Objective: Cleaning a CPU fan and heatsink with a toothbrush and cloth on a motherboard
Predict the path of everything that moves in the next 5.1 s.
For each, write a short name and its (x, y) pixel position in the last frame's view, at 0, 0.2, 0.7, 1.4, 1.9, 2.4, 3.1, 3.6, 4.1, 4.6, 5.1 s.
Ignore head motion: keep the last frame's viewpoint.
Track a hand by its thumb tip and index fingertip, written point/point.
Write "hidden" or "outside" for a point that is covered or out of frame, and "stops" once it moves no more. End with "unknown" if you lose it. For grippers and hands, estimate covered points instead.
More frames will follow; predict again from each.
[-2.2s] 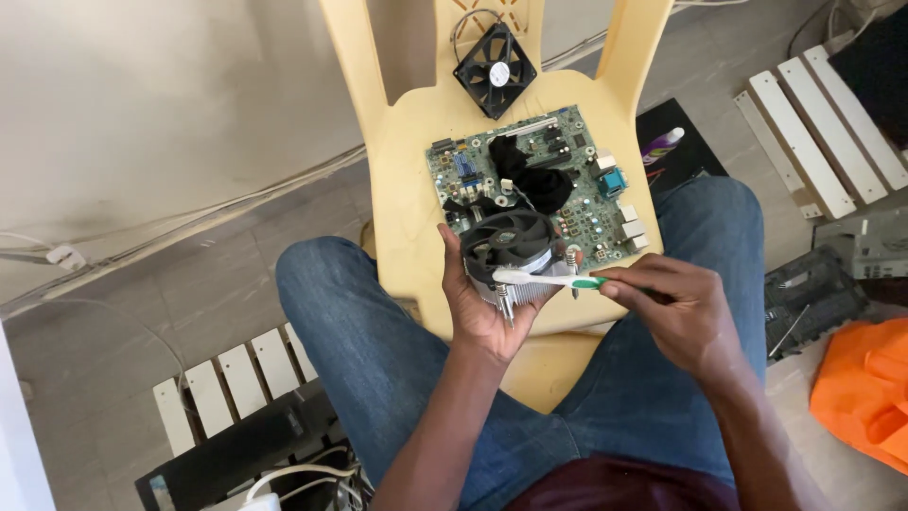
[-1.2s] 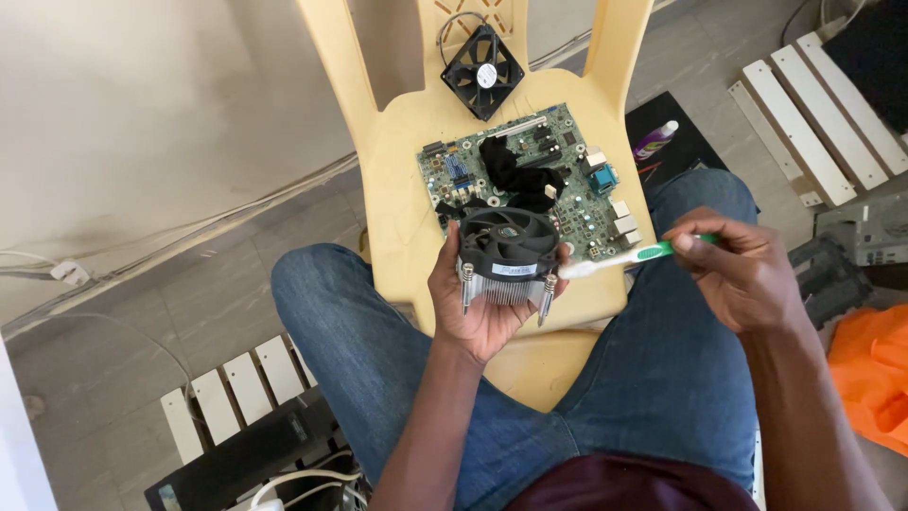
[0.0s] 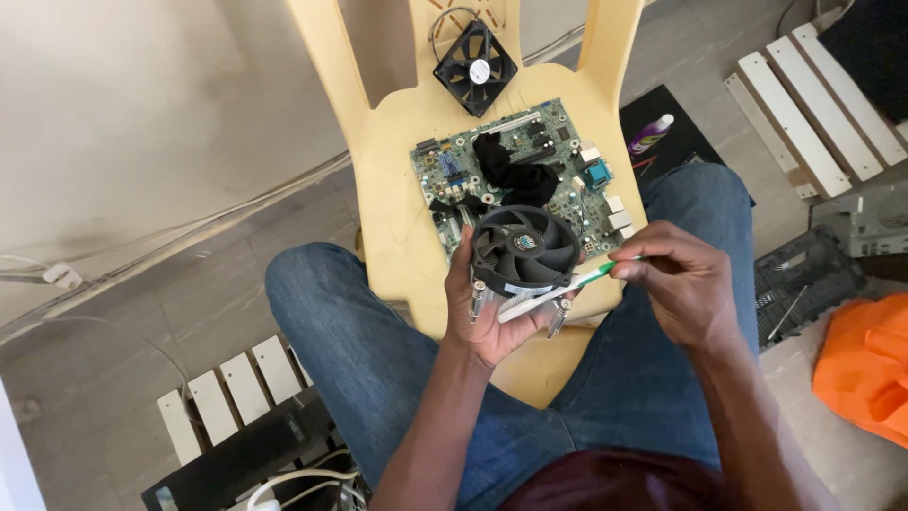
round black CPU fan with heatsink: (524, 255) (519, 258) (514, 255) (484, 240) (487, 238) (538, 250) (500, 250) (467, 249) (483, 240) (496, 246) (508, 248)
white and green toothbrush: (579, 281) (626, 263) (599, 272) (593, 274) (578, 283) (565, 287) (598, 281) (617, 270) (610, 257) (613, 267) (594, 277)
left hand: (468, 233)/(555, 231) (460, 236)/(548, 223) (454, 232)/(551, 223) (428, 239)/(471, 203) (449, 248)/(473, 212) (499, 256)/(519, 252) (450, 245)/(484, 215) (410, 246)/(451, 212) (425, 243)/(496, 202) (440, 243)/(528, 219) (451, 243)/(549, 233)
right hand: (614, 269)/(618, 253) (659, 257)/(662, 239) (629, 263)/(633, 248) (632, 279)/(636, 268) (613, 288)/(617, 277) (600, 293)/(602, 285) (632, 288)/(634, 279) (653, 276)/(658, 262) (644, 269)/(640, 253) (644, 269)/(644, 257) (627, 278)/(627, 266)

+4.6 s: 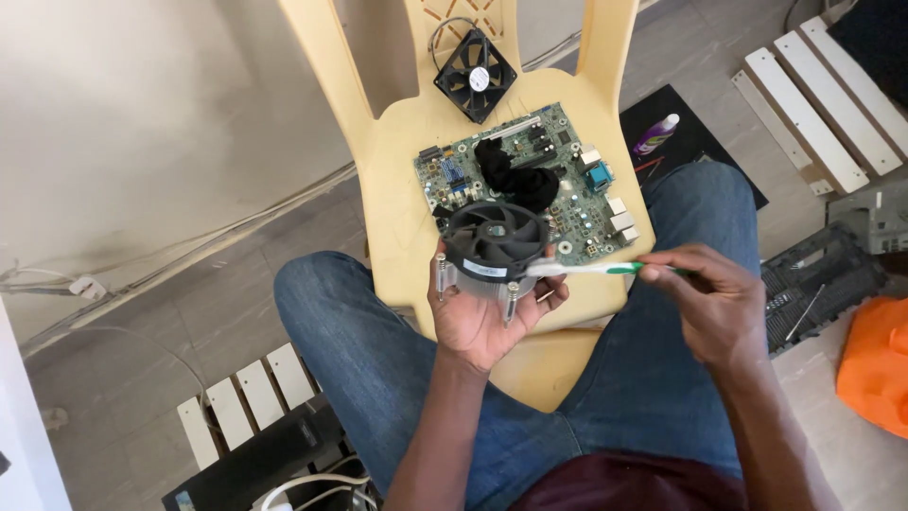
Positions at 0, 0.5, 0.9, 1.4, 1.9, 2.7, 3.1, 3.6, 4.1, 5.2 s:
round black CPU fan with heatsink: (495, 248) (506, 250) (512, 259) (541, 276) (526, 242) (490, 244) (495, 249) (481, 244) (500, 252) (519, 250)
white and green toothbrush: (613, 268) (593, 278) (713, 189) (613, 196) (615, 184) (581, 278) (590, 267) (595, 270) (651, 279) (651, 182)
left hand: (440, 246)/(527, 221) (449, 246)/(546, 235) (450, 251)/(571, 266) (480, 245)/(587, 293) (402, 290)/(475, 204) (444, 248)/(459, 218) (455, 256)/(467, 221) (421, 253)/(466, 218) (461, 266)/(500, 221) (498, 260)/(507, 235)
right hand: (644, 270)/(644, 258) (627, 279)/(627, 266) (730, 224)/(669, 262) (585, 256)/(580, 269) (565, 233)/(576, 249) (609, 282)/(597, 283) (617, 269)/(614, 276) (633, 277)/(630, 272) (689, 280)/(680, 282) (690, 225)/(653, 282)

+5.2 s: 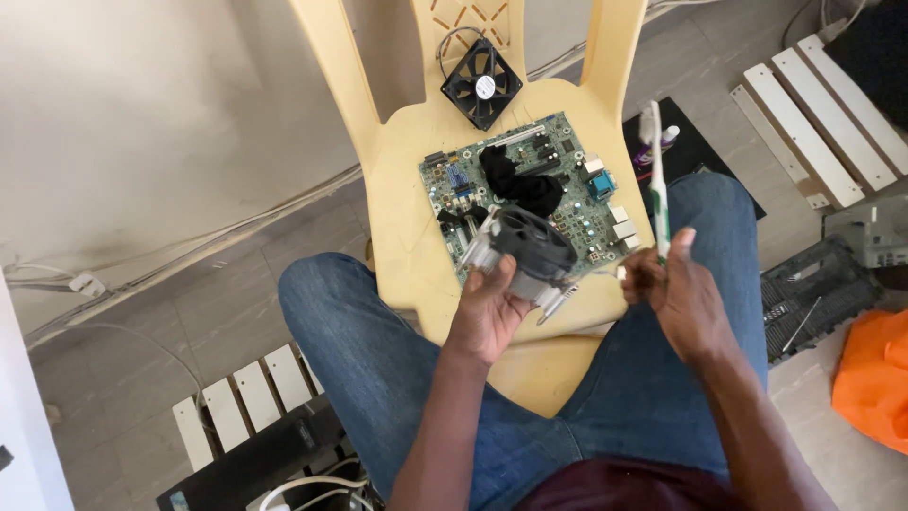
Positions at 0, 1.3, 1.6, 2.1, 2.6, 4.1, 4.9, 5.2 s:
round black CPU fan with heatsink: (526, 255) (514, 260) (508, 255) (496, 254) (533, 265) (531, 273) (527, 253) (482, 246)
white and green toothbrush: (658, 192) (611, 283) (617, 283) (608, 273) (582, 301) (565, 224) (593, 208) (605, 247)
left hand: (506, 265)/(515, 240) (484, 258)/(517, 232) (477, 262)/(514, 232) (451, 253)/(499, 227) (500, 271)/(533, 250) (485, 259)/(522, 242) (488, 269)/(476, 201) (433, 252)/(483, 210)
right hand: (696, 234)/(659, 290) (647, 287)/(635, 281) (648, 291)/(637, 286) (642, 284)/(628, 282) (623, 300)/(608, 293) (573, 261)/(561, 289) (556, 258)/(552, 274) (641, 266)/(623, 315)

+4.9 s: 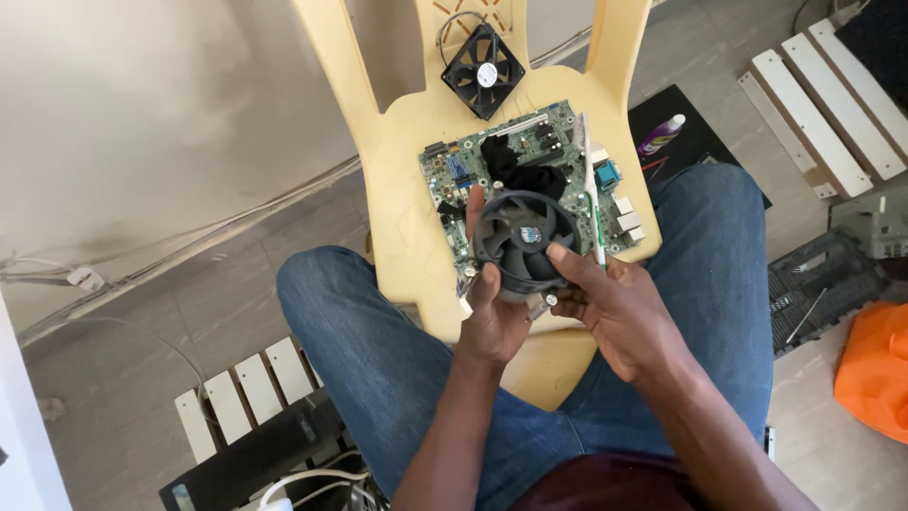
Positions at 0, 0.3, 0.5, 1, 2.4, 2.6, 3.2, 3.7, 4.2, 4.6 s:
round black CPU fan with heatsink: (525, 246) (478, 238) (478, 237) (514, 244) (517, 246) (535, 254) (499, 245) (497, 248) (485, 245) (476, 243)
white and green toothbrush: (592, 199) (604, 239) (600, 277) (572, 282) (570, 274) (577, 283) (608, 273) (587, 285) (613, 251) (559, 275)
left hand: (484, 263)/(472, 193) (428, 245)/(479, 201) (431, 245)/(495, 205) (471, 247)/(501, 210) (477, 265)/(490, 231) (494, 264)/(507, 220) (441, 261)/(502, 204) (437, 246)/(515, 204) (434, 252)/(483, 212) (427, 246)/(468, 212)
right hand: (554, 250)/(550, 266) (641, 258)/(622, 308) (654, 281)/(631, 294) (610, 277)/(599, 291) (622, 271)/(616, 279) (614, 272)/(605, 282) (652, 269)/(646, 274) (632, 281)/(627, 280) (660, 259)/(654, 265) (603, 272)/(602, 274)

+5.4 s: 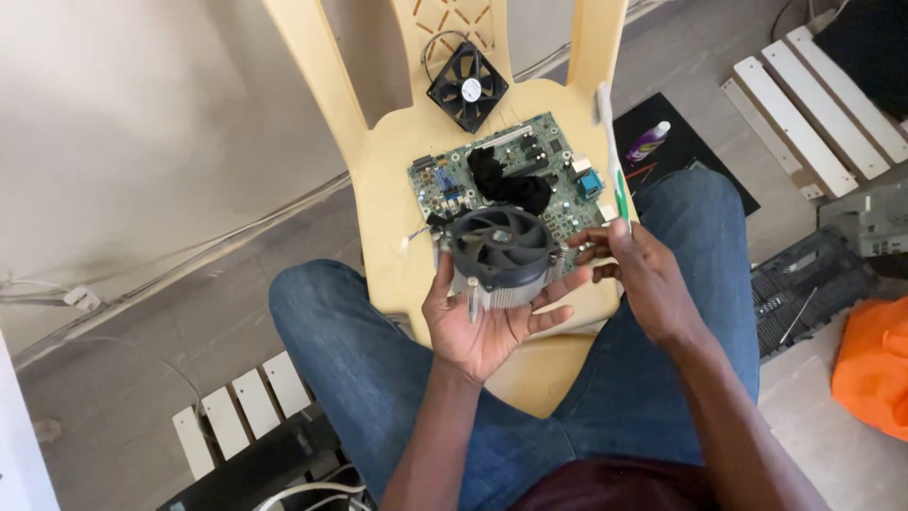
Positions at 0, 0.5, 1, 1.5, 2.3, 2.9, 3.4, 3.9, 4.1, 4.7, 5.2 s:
round black CPU fan with heatsink: (501, 254) (538, 276) (534, 272) (491, 266) (448, 257) (467, 260) (467, 247) (503, 264) (518, 267) (498, 262) (516, 276)
white and green toothbrush: (616, 170) (572, 192) (607, 173) (575, 212) (624, 229) (543, 125) stops
black cloth: (511, 187) (511, 187) (511, 187) (511, 187) (511, 187) (511, 187) (566, 185) (566, 285) (569, 277) (571, 298) (561, 260)
left hand: (443, 253)/(516, 225) (477, 252)/(586, 282) (424, 266)/(507, 234) (427, 257)/(485, 227) (387, 257)/(438, 226) (438, 253)/(452, 230) (507, 276)/(467, 223) (545, 296)/(490, 255) (565, 306)/(496, 237) (541, 291)/(472, 233) (560, 320)/(484, 236)
right hand: (618, 221)/(583, 234) (576, 245)/(563, 273) (585, 260)/(623, 261) (592, 246)/(597, 273) (669, 239)/(659, 262) (546, 159)/(560, 140) (585, 185)/(599, 178) (551, 293)/(569, 250) (551, 257)/(557, 235) (546, 286)/(544, 266) (534, 239)/(517, 227)

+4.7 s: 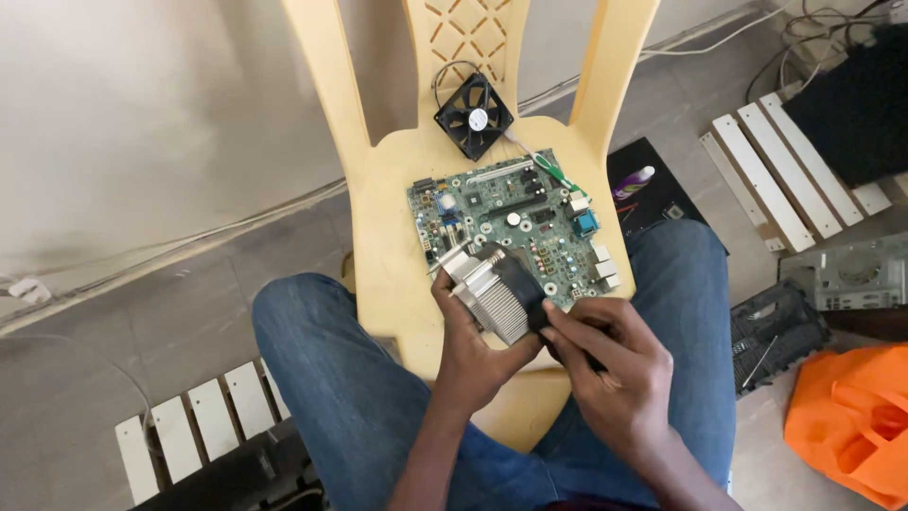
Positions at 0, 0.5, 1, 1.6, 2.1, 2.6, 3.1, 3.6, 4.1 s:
round black CPU fan with heatsink: (499, 295) (516, 311) (495, 296) (491, 297) (470, 288) (471, 287) (516, 335) (459, 302) (494, 307)
black cloth: (575, 341) (569, 304) (560, 337) (576, 339) (622, 339) (578, 362) (605, 340) (623, 356) (684, 365)
left hand: (542, 329)/(474, 264) (558, 359)/(485, 268) (497, 303)/(476, 268) (485, 296)/(479, 271) (429, 282)/(471, 258) (425, 281)/(464, 259) (466, 317)/(524, 300) (402, 292)/(481, 277) (439, 292)/(522, 287)
right hand: (549, 326)/(549, 306) (542, 279)/(528, 266) (565, 333)/(530, 336) (567, 334)/(535, 329) (602, 339)/(602, 310) (608, 371)/(587, 340) (596, 311)/(596, 303) (667, 380)/(667, 371) (825, 381)/(786, 397)

